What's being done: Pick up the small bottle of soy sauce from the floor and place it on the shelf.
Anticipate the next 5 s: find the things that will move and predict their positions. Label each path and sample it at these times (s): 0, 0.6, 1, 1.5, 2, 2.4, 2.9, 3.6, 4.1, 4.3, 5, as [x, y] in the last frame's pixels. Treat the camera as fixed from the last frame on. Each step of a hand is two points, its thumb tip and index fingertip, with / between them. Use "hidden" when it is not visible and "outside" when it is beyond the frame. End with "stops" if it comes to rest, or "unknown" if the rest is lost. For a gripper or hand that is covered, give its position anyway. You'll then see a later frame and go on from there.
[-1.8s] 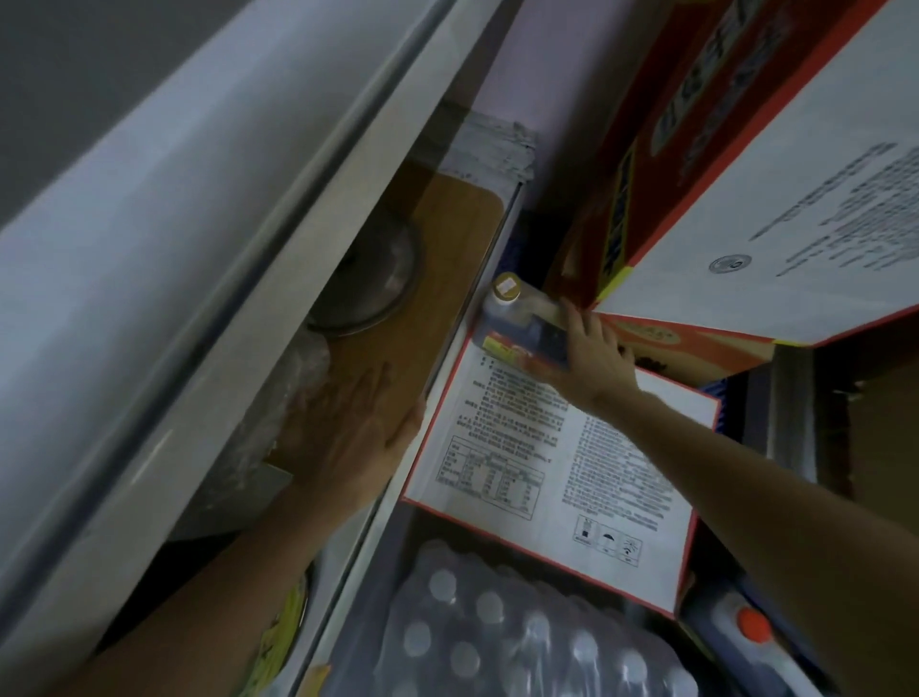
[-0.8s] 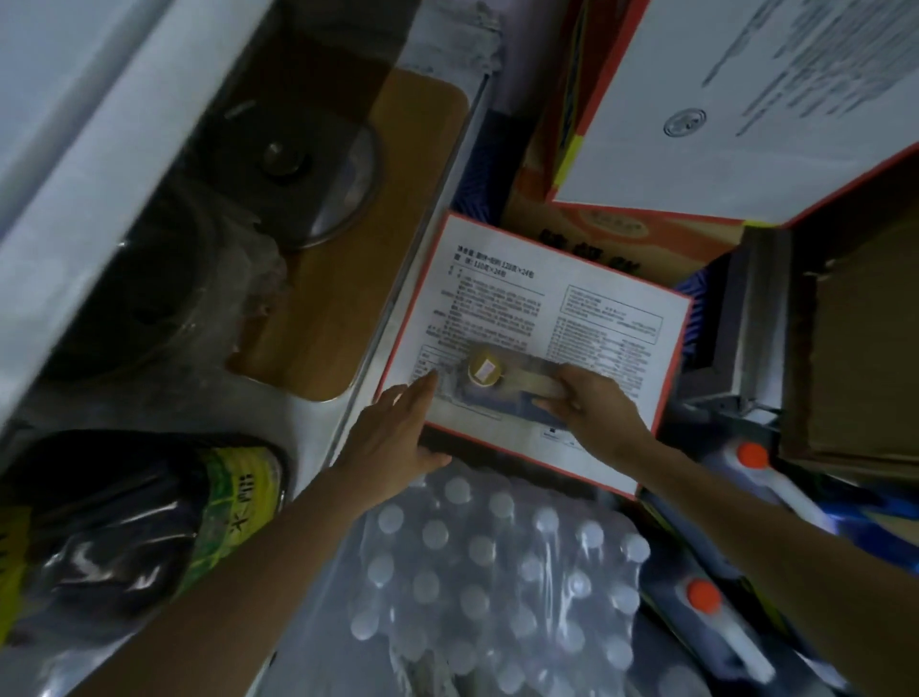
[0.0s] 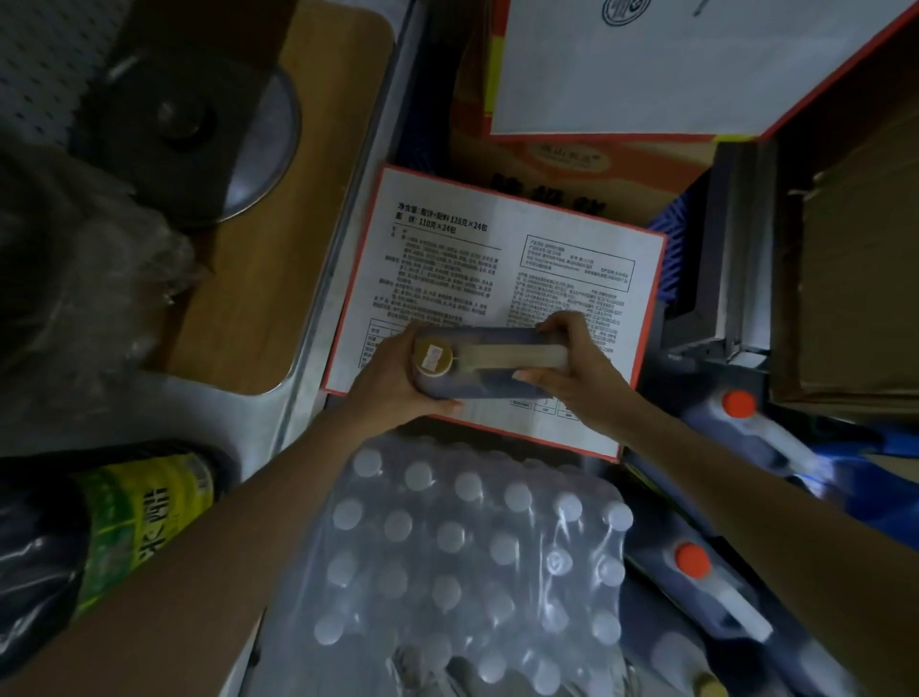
small soy sauce jug with gold cap: [488, 362] [494, 426] [540, 492] hidden hidden hidden hidden hidden hidden hidden hidden
left hand: [461, 405]/[445, 331] [515, 465]/[459, 380] [610, 536]/[398, 333] unknown
right hand: [513, 371]/[534, 331] [571, 362]/[561, 343] [666, 348]/[625, 355] unknown

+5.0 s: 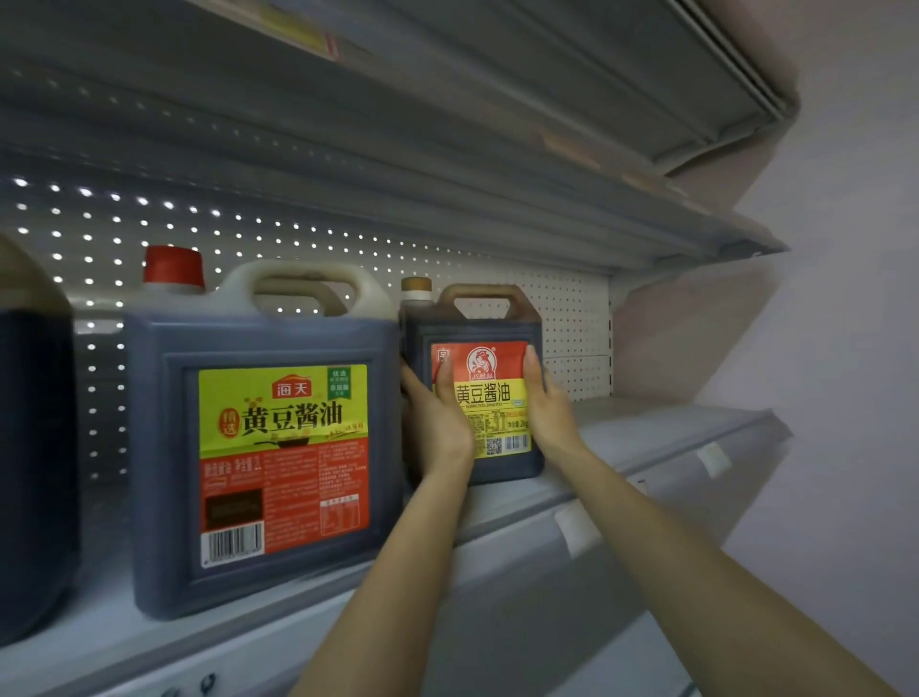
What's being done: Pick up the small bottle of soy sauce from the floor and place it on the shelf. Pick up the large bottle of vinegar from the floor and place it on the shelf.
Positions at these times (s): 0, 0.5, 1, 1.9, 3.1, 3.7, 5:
left hand: [439, 357]/[389, 350] [566, 392]/[510, 327] [831, 599]/[684, 486] outside unknown
right hand: [522, 348]/[494, 377] [626, 454]/[626, 381] outside unknown

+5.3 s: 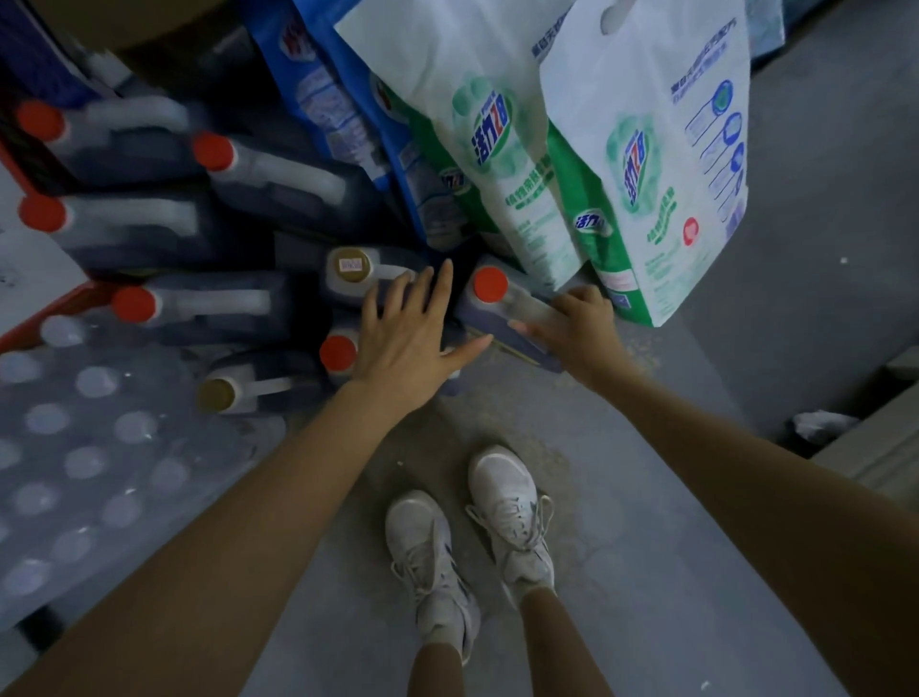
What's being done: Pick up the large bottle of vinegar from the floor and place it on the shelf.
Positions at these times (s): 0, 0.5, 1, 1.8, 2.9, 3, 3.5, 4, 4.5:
large vinegar jug with red cap: [514, 312] [530, 319] [516, 277] hidden hidden hidden hidden hidden hidden
left hand: [485, 337]/[441, 265] [478, 351]/[436, 247] [458, 390]/[371, 136] unknown
right hand: [504, 329]/[542, 320] [527, 331]/[559, 328] [524, 314]/[595, 266] unknown

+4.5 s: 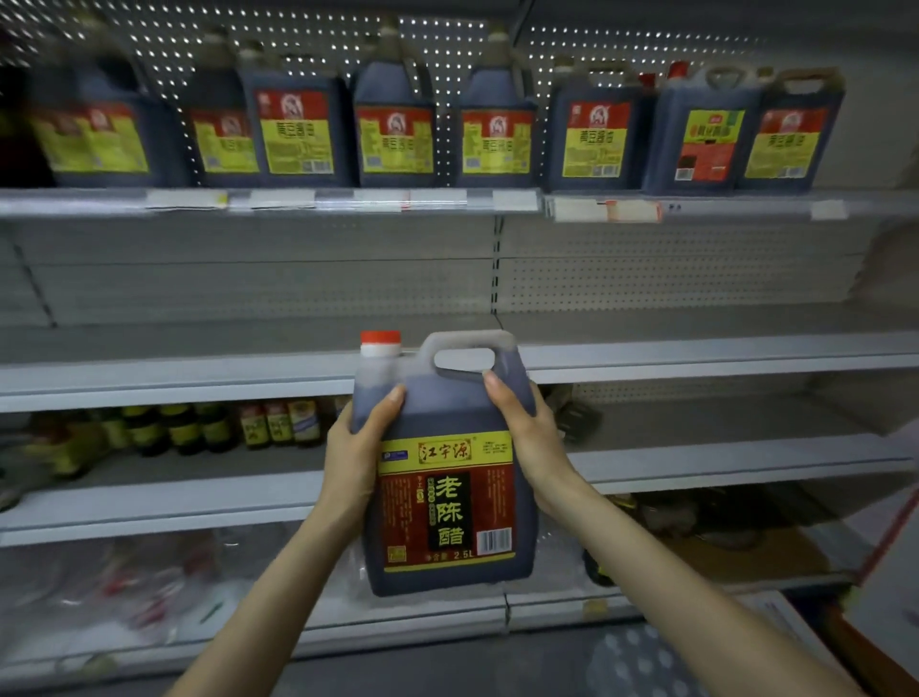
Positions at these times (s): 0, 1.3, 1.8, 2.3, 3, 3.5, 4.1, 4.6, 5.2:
large vinegar jug with red cap: [447, 467] [165, 405] [115, 383] [54, 378] [124, 345] [140, 340] [145, 335] stops
left hand: [403, 397]/[404, 397] [97, 328]/[106, 336] [16, 299]/[47, 314] outside [11, 280]/[32, 288] [31, 278]/[59, 290] [2, 308]/[14, 291] [2, 322]/[16, 296] [103, 379]/[153, 343]
right hand: [488, 382]/[485, 368] [143, 311]/[167, 316] [72, 295]/[104, 304] outside/[15, 299] [61, 280]/[86, 285] [97, 288]/[108, 282] [98, 324]/[141, 312] [138, 382]/[186, 354] [104, 509]/[231, 492]

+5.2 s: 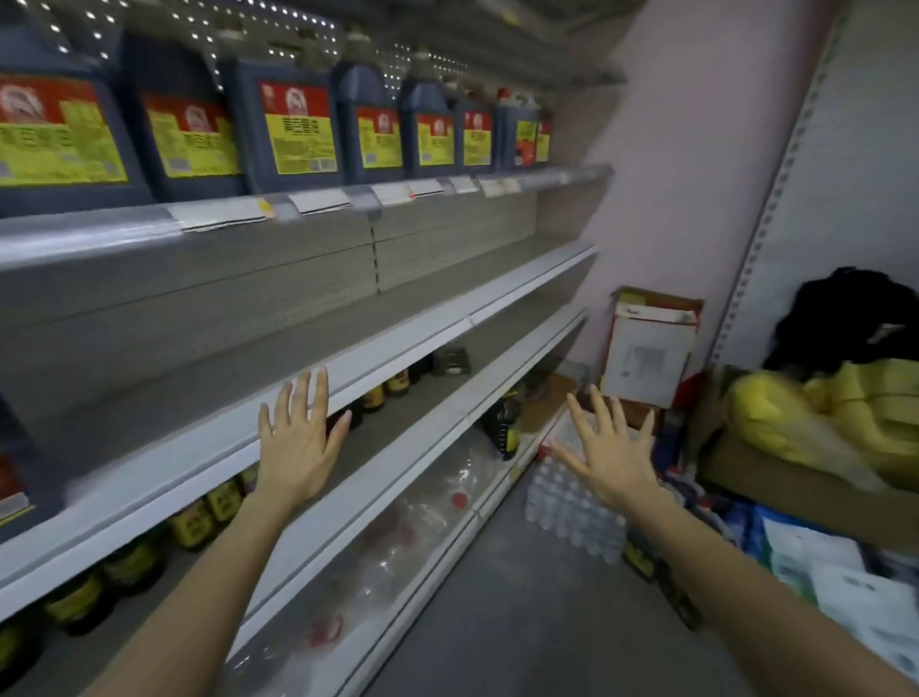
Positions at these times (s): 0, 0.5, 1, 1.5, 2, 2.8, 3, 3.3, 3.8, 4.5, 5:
left hand: [347, 410]/[318, 372] [463, 367]/[448, 330] [554, 381]/[545, 344] [696, 390]/[690, 354] [706, 368]/[700, 345] [688, 369]/[684, 355] [693, 372]/[689, 360] [697, 387]/[692, 375] [694, 447]/[683, 442] [689, 526]/[685, 521] [692, 541]/[690, 533]
right hand: [550, 429]/[572, 388] [646, 431]/[686, 395] [750, 468]/[803, 440] [877, 460]/outside [858, 433]/[900, 418] [793, 410]/[821, 406] [794, 413]/[819, 411] [796, 433]/[819, 435] [765, 482]/[786, 486] [704, 557]/[724, 570] [697, 574]/[711, 584]

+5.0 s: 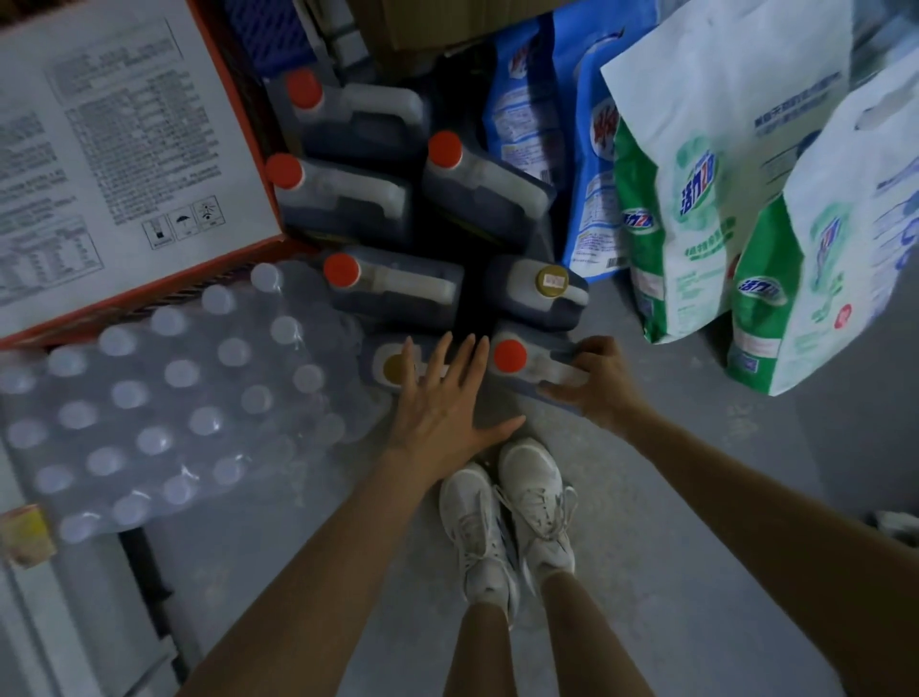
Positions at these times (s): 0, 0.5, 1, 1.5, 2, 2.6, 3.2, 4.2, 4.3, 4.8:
large vinegar jug with red cap: [543, 369] [548, 370] [503, 299] hidden hidden hidden hidden hidden hidden hidden
left hand: [520, 414]/[481, 326] [509, 427]/[459, 303] [452, 397]/[377, 145] unknown
right hand: [544, 390]/[569, 361] [551, 388]/[578, 372] [528, 361]/[584, 289] unknown

